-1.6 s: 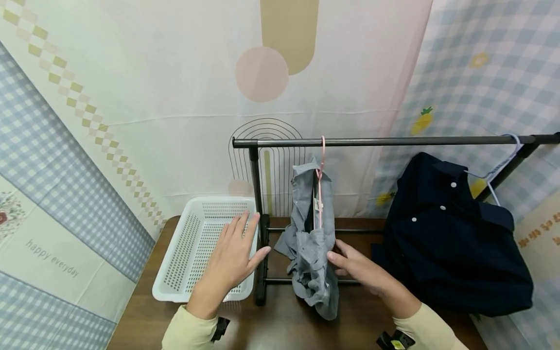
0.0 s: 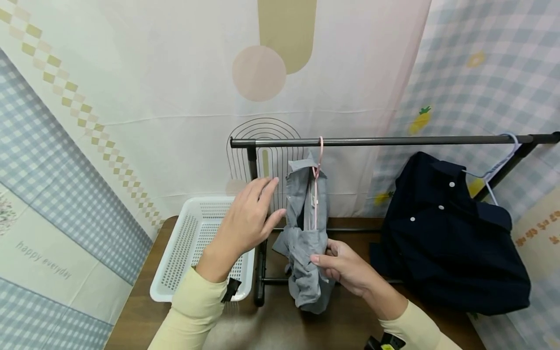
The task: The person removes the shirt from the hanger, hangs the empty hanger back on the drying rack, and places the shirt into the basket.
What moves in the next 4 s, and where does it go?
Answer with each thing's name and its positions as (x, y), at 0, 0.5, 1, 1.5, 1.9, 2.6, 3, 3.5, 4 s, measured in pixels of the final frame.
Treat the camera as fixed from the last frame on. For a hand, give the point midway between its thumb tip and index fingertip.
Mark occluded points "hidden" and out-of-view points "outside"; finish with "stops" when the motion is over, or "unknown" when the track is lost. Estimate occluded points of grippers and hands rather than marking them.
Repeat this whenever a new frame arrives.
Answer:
gray shirt: (305, 239) (304, 239) (307, 245) (309, 251) (314, 255) (325, 257) (332, 256) (342, 254) (336, 256)
pink hanger: (316, 195) (315, 198) (315, 210) (316, 220) (322, 224) (331, 228) (333, 230) (342, 230) (333, 231)
left hand: (283, 194) (286, 188) (304, 184) (327, 201) (329, 208) (339, 214) (342, 217) (354, 219) (350, 211)
right hand: (311, 248) (310, 256) (316, 268) (322, 275) (334, 276) (364, 263) (379, 252) (400, 242) (396, 235)

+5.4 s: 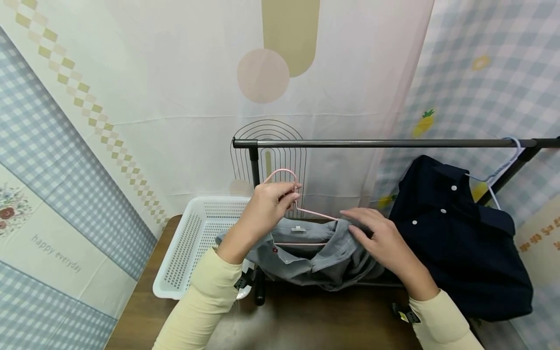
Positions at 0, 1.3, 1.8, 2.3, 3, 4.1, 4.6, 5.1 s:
gray shirt: (311, 256) (305, 260) (307, 260) (307, 259) (310, 261) (311, 265) stops
right hand: (347, 221) (348, 230) (357, 230) (364, 229) (373, 230) (372, 240) (368, 244) (370, 238)

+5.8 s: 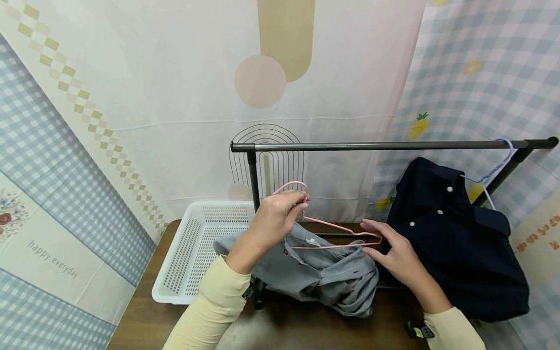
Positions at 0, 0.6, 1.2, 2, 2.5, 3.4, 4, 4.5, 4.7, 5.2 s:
pink hanger: (302, 231) (304, 234) (305, 234) (308, 233) (312, 232) (318, 233) (328, 231) (335, 229) (335, 229) (346, 227)
left hand: (310, 202) (313, 205) (315, 206) (318, 206) (310, 209) (287, 225) (285, 224) (278, 220) (273, 219) (265, 216)
right hand: (364, 235) (351, 237) (345, 245) (347, 249) (353, 250) (360, 253) (367, 252) (377, 253) (379, 253) (392, 253)

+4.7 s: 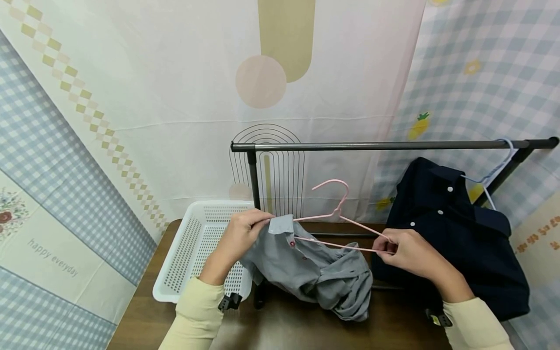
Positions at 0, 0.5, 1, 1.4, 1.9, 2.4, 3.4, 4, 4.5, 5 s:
pink hanger: (335, 228) (346, 227) (361, 223) (384, 199) (403, 187) (410, 188) (409, 194) stops
left hand: (273, 219) (265, 216) (261, 217) (265, 218) (276, 224) (289, 232) (317, 254) (283, 242) (295, 252) (307, 261)
right hand: (379, 253) (393, 253) (409, 254) (419, 244) (424, 238) (428, 239) (439, 226) (384, 237) (347, 250) (330, 261)

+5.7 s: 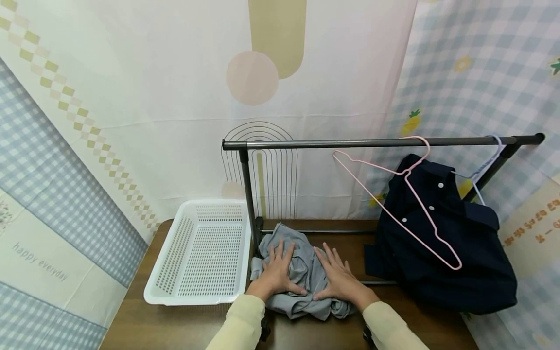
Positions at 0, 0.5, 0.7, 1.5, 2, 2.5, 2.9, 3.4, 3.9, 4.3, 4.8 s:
right hand: (314, 271) (311, 275) (311, 276) (309, 273) (305, 272) stops

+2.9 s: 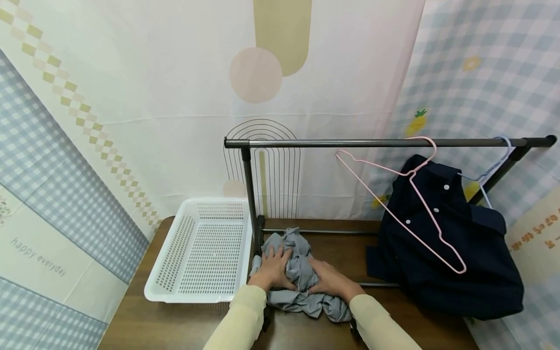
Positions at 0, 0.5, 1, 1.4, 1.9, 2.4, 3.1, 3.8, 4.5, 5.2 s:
gray shirt: (299, 276) (299, 278) (299, 281) (299, 283) (299, 283) (300, 280) (303, 272) (301, 261) (280, 258) (250, 266)
left hand: (297, 267) (297, 270) (296, 270) (294, 270) (294, 269) (295, 265) (298, 257) (293, 242) (272, 240) (239, 248)
right hand: (307, 274) (307, 277) (306, 279) (307, 277) (306, 276) (308, 272) (312, 262) (313, 249) (291, 245) (260, 254)

